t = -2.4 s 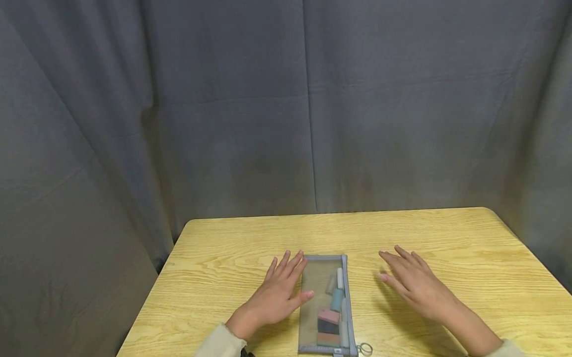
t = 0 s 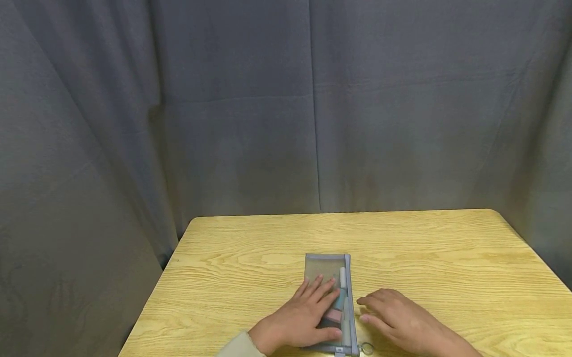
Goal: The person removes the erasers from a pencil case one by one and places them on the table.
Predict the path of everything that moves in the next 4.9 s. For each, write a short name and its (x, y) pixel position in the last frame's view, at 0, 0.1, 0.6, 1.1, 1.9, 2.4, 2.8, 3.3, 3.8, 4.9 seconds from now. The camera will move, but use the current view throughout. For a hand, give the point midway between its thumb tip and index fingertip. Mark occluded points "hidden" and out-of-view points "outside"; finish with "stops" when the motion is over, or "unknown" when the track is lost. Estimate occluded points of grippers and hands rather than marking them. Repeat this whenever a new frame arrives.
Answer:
right hand: (357, 301) (355, 303) (356, 316) (355, 328) (355, 338) (355, 337) (357, 337) (356, 337) (358, 333) (356, 322)

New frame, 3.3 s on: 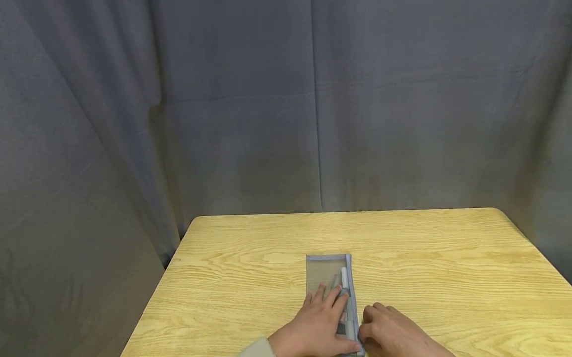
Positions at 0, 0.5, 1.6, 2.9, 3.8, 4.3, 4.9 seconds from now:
right hand: (359, 337) (360, 332) (359, 322) (358, 306) (355, 296) (355, 292) (354, 285)

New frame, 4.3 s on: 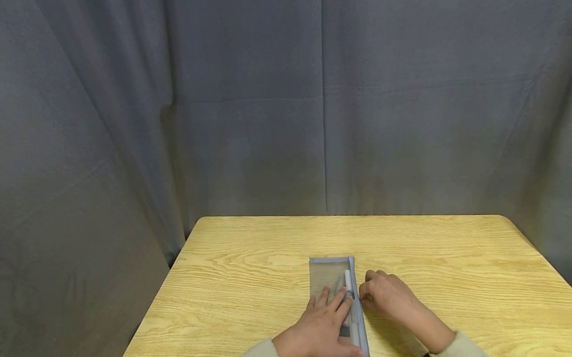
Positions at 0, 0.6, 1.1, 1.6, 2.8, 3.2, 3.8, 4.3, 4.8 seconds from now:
right hand: (359, 296) (358, 289) (358, 286) (357, 282) (355, 272) (356, 271) (355, 267) (355, 265) (355, 262)

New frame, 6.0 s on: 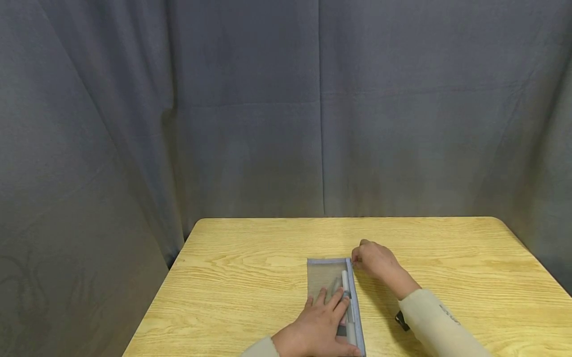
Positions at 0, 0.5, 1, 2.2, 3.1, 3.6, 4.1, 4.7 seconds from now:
right hand: (352, 260) (352, 257) (351, 254) (352, 256) (353, 254) (354, 255) (362, 257) (370, 263)

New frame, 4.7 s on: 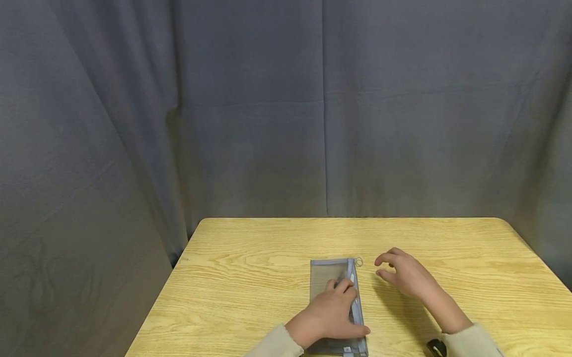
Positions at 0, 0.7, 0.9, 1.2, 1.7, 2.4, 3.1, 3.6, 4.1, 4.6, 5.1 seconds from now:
left hand: (362, 305) (347, 295) (345, 293) (342, 293) (338, 293) stops
right hand: (372, 264) (367, 270) (364, 270) (360, 274) (357, 285) (353, 294) (350, 299) stops

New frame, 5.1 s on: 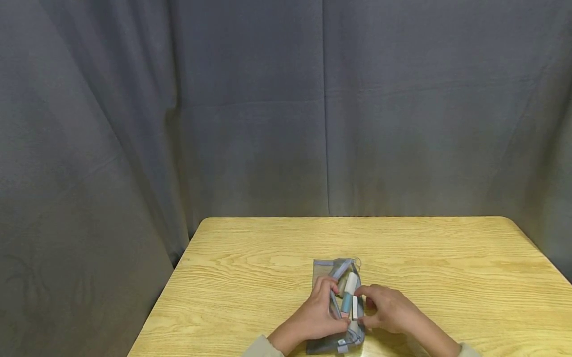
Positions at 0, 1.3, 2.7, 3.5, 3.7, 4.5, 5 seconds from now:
white eraser: (355, 307) (355, 305) (364, 297) (382, 285) (386, 281) (404, 271) (415, 269)
right hand: (353, 302) (353, 299) (360, 292) (376, 280) (380, 277) (397, 267) (409, 264)

